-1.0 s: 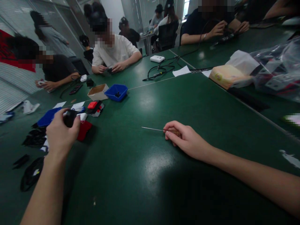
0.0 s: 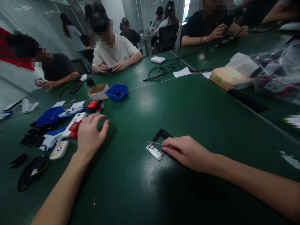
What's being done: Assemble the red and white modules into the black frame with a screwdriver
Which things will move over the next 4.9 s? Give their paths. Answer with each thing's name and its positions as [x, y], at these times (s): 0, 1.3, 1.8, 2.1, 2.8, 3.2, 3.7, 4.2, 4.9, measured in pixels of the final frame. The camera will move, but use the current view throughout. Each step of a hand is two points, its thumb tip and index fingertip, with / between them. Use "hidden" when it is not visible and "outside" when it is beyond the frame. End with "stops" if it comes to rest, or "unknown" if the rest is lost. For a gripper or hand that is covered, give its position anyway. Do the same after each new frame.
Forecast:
screwdriver with amber handle: [167, 146] [168, 139] [168, 138] [168, 139] [168, 138] [170, 137] [171, 134] [178, 128] [171, 132]
black rectangular frame: [159, 144] [161, 143] [161, 143] [160, 144] [163, 144] [165, 144] [164, 143] stops
red module: [76, 129] [116, 133] [139, 140] [144, 142] [148, 144] stops
left hand: [108, 122]/[106, 118] [120, 130]/[114, 123] [143, 153]/[140, 127] [147, 157]/[141, 125] [149, 159]/[145, 127] [134, 141]/[133, 123] [95, 126]/[98, 126] [128, 136]/[134, 135] [153, 159]/[147, 130]
right hand: [164, 149]/[161, 151] [167, 142]/[162, 144] [167, 141]/[160, 141] [166, 141]/[160, 141] [166, 140]/[162, 141] [166, 139]/[163, 141] [169, 138]/[166, 139] [172, 129]/[169, 130] [174, 131]/[168, 133]

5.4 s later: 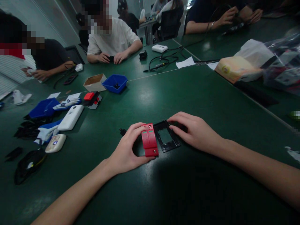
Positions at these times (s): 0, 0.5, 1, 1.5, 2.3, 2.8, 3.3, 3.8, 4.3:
black rectangular frame: [166, 136] [165, 138] [168, 143] [171, 137] [164, 134] [160, 143] [159, 140] [159, 140] [158, 144]
red module: [150, 141] [151, 143] [156, 149] [149, 145] [157, 141] [156, 143] [156, 141] [156, 140] [154, 142]
left hand: [153, 157]/[151, 129] [152, 156]/[154, 134] [149, 160]/[157, 151] [152, 161]/[150, 134] [161, 160]/[149, 119] [161, 171]/[148, 119] [160, 170]/[148, 119] [160, 169]/[148, 120] [160, 173]/[149, 119]
right hand: [172, 127]/[167, 124] [169, 128]/[164, 122] [168, 130]/[167, 129] [172, 121]/[172, 124] [179, 139]/[170, 132] [167, 155]/[155, 140] [169, 155]/[158, 140] [167, 154]/[157, 137] [163, 156]/[152, 135]

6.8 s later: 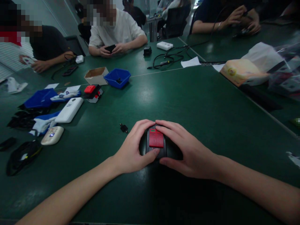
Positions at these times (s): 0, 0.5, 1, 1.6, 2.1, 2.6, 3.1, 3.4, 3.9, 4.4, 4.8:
black rectangular frame: [156, 142] [156, 141] [156, 140] [155, 136] [156, 135] [155, 129] [155, 139] [155, 142] [153, 142] [153, 143] [153, 137]
red module: [156, 139] [156, 139] [156, 138] [156, 136] [157, 137] [152, 138] [148, 139] [150, 141] [150, 139] [149, 142] [151, 137]
left hand: [159, 151]/[156, 125] [159, 151]/[157, 125] [159, 154]/[162, 129] [162, 155]/[174, 145] [167, 158]/[177, 144] [163, 162]/[168, 142] [155, 155]/[163, 146] [159, 161]/[165, 146] [154, 146]/[151, 124] [156, 153]/[153, 131] [147, 149]/[149, 122]

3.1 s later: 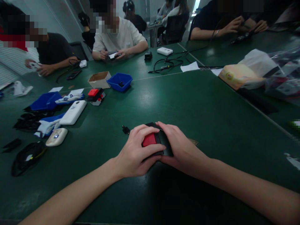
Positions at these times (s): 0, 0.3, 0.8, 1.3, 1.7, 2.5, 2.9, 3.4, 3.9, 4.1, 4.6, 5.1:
black rectangular frame: [157, 140] [157, 143] [155, 144] [155, 144] [155, 138] [146, 144] [139, 135] [139, 137] [143, 146] [147, 152] [137, 134] [143, 126]
red module: [150, 141] [152, 142] [152, 140] [151, 143] [153, 138] [155, 149] [148, 140] [146, 140] [146, 153] [156, 161] [145, 136] [151, 128]
small black clamp with screws: [126, 129] [126, 129] [126, 129] [126, 129] [126, 129] [126, 129] [126, 129] [126, 129] [129, 127] [141, 126] hidden hidden
left hand: [157, 155]/[164, 147] [161, 162]/[166, 147] [156, 147]/[153, 126] [158, 153]/[155, 133] [149, 149]/[151, 124] [158, 158]/[155, 121] [153, 142]/[146, 123] [151, 139]/[149, 129] [151, 162]/[156, 139] [158, 180]/[163, 148] [151, 135]/[146, 126] [159, 130]/[152, 120]
right hand: [157, 154]/[156, 124] [158, 157]/[154, 127] [157, 160]/[153, 127] [157, 160]/[153, 124] [158, 157]/[165, 116] [156, 166]/[147, 150] [162, 143]/[158, 123] [167, 132]/[162, 128] [132, 138]/[127, 134] [145, 136]/[141, 133] [163, 131]/[158, 130] [166, 124]/[160, 124]

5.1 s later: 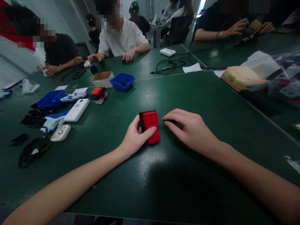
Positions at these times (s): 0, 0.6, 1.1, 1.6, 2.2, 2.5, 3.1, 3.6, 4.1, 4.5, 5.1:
small black clamp with screws: hidden [152, 134] [151, 137] [149, 139] [150, 137] [153, 134] stops
left hand: [158, 128]/[152, 119] [161, 139]/[153, 117] [162, 143]/[154, 116] [161, 143]/[154, 117] [161, 142]/[154, 119] [159, 138]/[151, 118] [158, 139]/[152, 118] [159, 140]/[153, 118] [160, 140]/[153, 117] [159, 139]/[149, 111] [159, 139]/[149, 110]
right hand: [166, 123]/[160, 123] [161, 137]/[154, 135] [163, 137]/[157, 138] [163, 138]/[156, 140] [163, 136]/[155, 136] [162, 137]/[160, 131] [164, 133]/[161, 134] [164, 134]/[161, 136] [165, 134]/[161, 136] [164, 134]/[162, 137] [164, 134]/[162, 138]

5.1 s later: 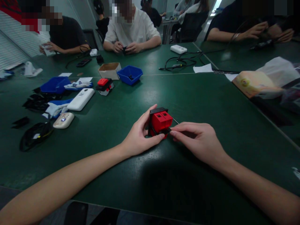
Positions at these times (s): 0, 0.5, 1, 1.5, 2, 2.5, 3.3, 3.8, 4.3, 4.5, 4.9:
screwdriver with amber handle: [185, 131] [185, 131] [185, 131] [183, 126] [185, 133] [186, 130] [189, 129] [192, 130] [196, 129] stops
black rectangular frame: [152, 121] [151, 121] [149, 121] [147, 122] [144, 119] [144, 119] [145, 118] stops
red module: [161, 123] [160, 123] [158, 124] [156, 124] [152, 121] [153, 121] stops
small black clamp with screws: [165, 131] [163, 130] [160, 129] [157, 126] [154, 121] [154, 121] [156, 122] stops
left hand: [167, 136]/[157, 105] [165, 135]/[160, 114] [165, 132]/[159, 115] [164, 129]/[158, 116] [158, 122]/[153, 113] [159, 122]/[154, 114] [161, 122]/[155, 114] stops
right hand: [171, 132]/[169, 136] [169, 132]/[168, 134] [172, 134]/[170, 129] [186, 130]/[182, 128] [210, 158]/[192, 145] [210, 161]/[194, 145] [199, 145]/[187, 136] [200, 145]/[188, 144] [200, 145]/[191, 139] [199, 149]/[186, 142] [200, 145]/[190, 142]

